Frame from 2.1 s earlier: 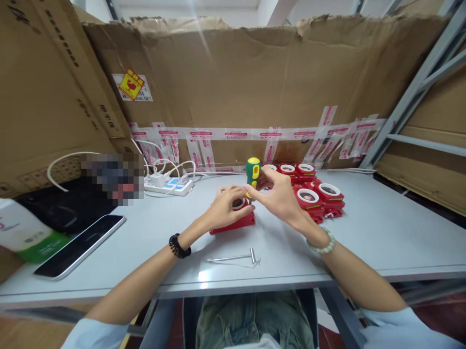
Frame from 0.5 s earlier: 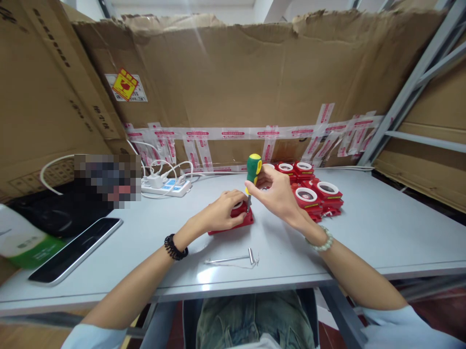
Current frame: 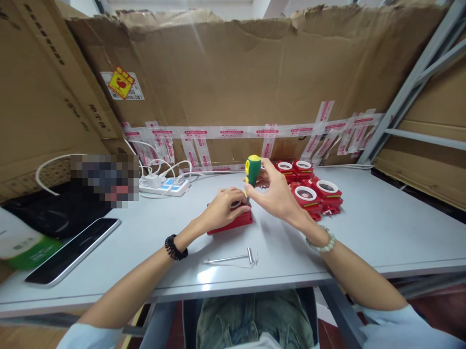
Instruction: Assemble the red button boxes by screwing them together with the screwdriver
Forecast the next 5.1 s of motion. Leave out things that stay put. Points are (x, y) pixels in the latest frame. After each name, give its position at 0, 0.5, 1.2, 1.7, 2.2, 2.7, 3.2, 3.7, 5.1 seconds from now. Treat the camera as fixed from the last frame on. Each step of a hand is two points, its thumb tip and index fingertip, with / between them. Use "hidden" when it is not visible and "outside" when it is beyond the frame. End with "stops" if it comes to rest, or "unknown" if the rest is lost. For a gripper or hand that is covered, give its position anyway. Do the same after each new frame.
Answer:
green and yellow screwdriver: (251, 175) (258, 178) (248, 173) (249, 173) (256, 170) (263, 164) (263, 167) (258, 171) (255, 174)
left hand: (250, 207)/(249, 207) (251, 202)/(249, 203) (248, 207)/(250, 205) (248, 210)/(246, 210) (246, 212)/(243, 209) (243, 209)/(246, 210) (227, 200)/(229, 188) (224, 205)/(231, 204) (240, 260)/(242, 256)
right hand: (245, 185)/(248, 168) (246, 183)/(250, 169) (242, 183)/(245, 169) (246, 183)/(247, 169) (252, 179)/(255, 164) (258, 174)/(263, 159) (259, 175)/(262, 162) (255, 180)/(257, 163) (252, 183)/(253, 167)

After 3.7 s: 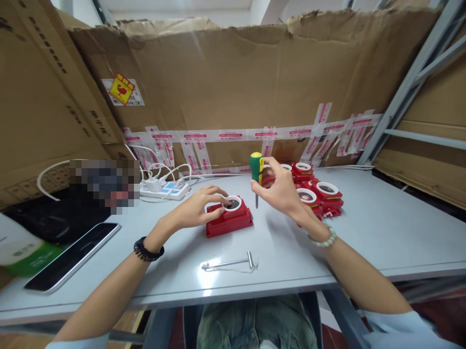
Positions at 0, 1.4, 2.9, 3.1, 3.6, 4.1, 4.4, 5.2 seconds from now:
left hand: (224, 209)/(231, 207) (240, 264)/(242, 260) (242, 234)/(244, 203) (242, 234)/(245, 204) (242, 234)/(245, 203) (242, 235)/(244, 204) (247, 214)/(247, 197) (254, 196)/(254, 196)
right hand: (254, 182)/(255, 166) (251, 186)/(251, 169) (252, 180)/(255, 151) (253, 179)/(257, 150) (248, 179)/(253, 151) (245, 180)/(239, 161) (245, 173)/(246, 154) (244, 176)/(247, 156)

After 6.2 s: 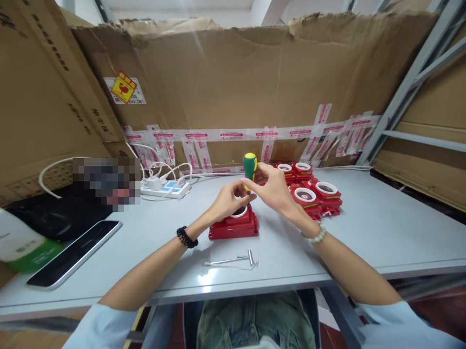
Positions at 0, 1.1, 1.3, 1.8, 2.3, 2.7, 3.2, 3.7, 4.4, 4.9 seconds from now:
green and yellow screwdriver: (249, 173) (252, 169) (244, 170) (246, 171) (254, 171) (244, 171) (252, 170) (264, 162) stops
left hand: (256, 196)/(252, 194) (255, 195)/(253, 196) (256, 195)/(251, 193) (255, 195)/(251, 196) (257, 195)/(254, 197) (254, 195)/(253, 189) (250, 195)/(253, 195) (252, 197)/(256, 194) (229, 244)/(232, 244) (228, 231)/(229, 215)
right hand: (244, 179)/(248, 176) (247, 178)/(247, 172) (244, 181)/(243, 171) (245, 182)/(244, 173) (246, 179)/(248, 177) (246, 183)/(243, 178) (247, 182)/(247, 179) (253, 170)/(254, 161) (252, 171)/(272, 139) (250, 173)/(264, 152)

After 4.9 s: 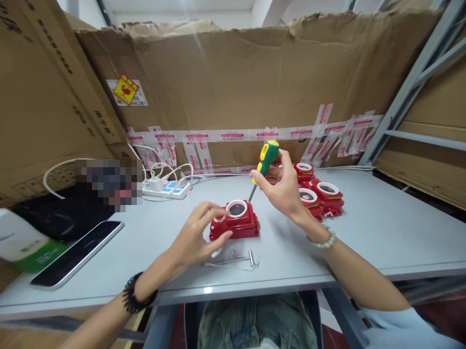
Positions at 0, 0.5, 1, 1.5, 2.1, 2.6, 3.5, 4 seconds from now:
green and yellow screwdriver: (264, 166) (262, 168) (244, 185) (240, 193) (240, 195) (237, 192) stops
red button box: (235, 220) (247, 221) (254, 222) (254, 224) (256, 223) (256, 223) (254, 225) (250, 223)
left hand: (229, 232)/(230, 216) (244, 239)/(242, 207) (248, 237)/(247, 212) (252, 235)/(252, 216) (251, 235)/(252, 215) (251, 236)/(251, 217) (246, 223)/(242, 223) (247, 223)/(241, 223)
right hand: (250, 174)/(264, 153) (249, 176)/(256, 168) (238, 193)/(245, 157) (232, 203)/(234, 172) (233, 206)/(221, 173) (234, 200)/(232, 157) (229, 199)/(228, 173) (227, 202)/(236, 194)

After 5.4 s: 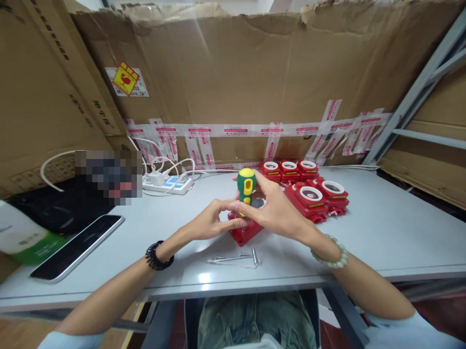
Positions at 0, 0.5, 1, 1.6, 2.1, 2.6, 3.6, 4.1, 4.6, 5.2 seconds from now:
green and yellow screwdriver: (245, 191) (243, 189) (242, 189) (245, 188) (263, 172) (258, 176) stops
L-shaped metal socket wrench: (237, 258) (237, 258) (237, 258) (237, 258) (237, 258) (237, 258) (237, 258) (250, 264) (243, 266) (243, 266)
left hand: (248, 224)/(247, 222) (248, 226)/(246, 223) (248, 225)/(244, 222) (244, 232)/(244, 231) (238, 235)/(236, 234) (231, 263)/(234, 259) (230, 259)/(234, 258) (236, 270)/(242, 270) (229, 261)/(236, 257) (233, 257)/(241, 261)
right hand: (231, 203)/(235, 186) (236, 204)/(236, 185) (237, 205)/(234, 183) (237, 201)/(238, 183) (246, 187)/(256, 165) (243, 192)/(251, 168) (241, 192)/(250, 171) stops

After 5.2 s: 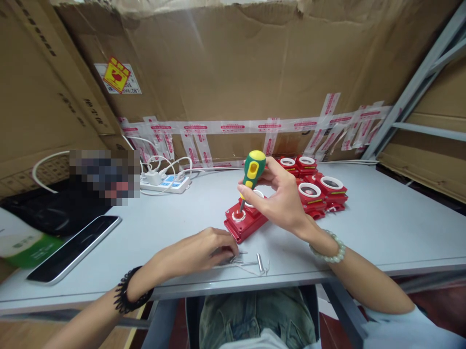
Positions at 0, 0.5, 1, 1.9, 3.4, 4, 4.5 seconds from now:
green and yellow screwdriver: (251, 175) (251, 176) (233, 181) (228, 177) (228, 178) (231, 176) (233, 176)
left hand: (231, 256)/(240, 259) (238, 244)/(246, 247) (251, 233)/(244, 204) (250, 235)/(242, 200) (237, 203)/(235, 204) stops
right hand: (238, 192)/(247, 171) (237, 189)/(248, 172) (231, 189)/(228, 156) (217, 180)/(220, 157) (222, 189)/(225, 180) stops

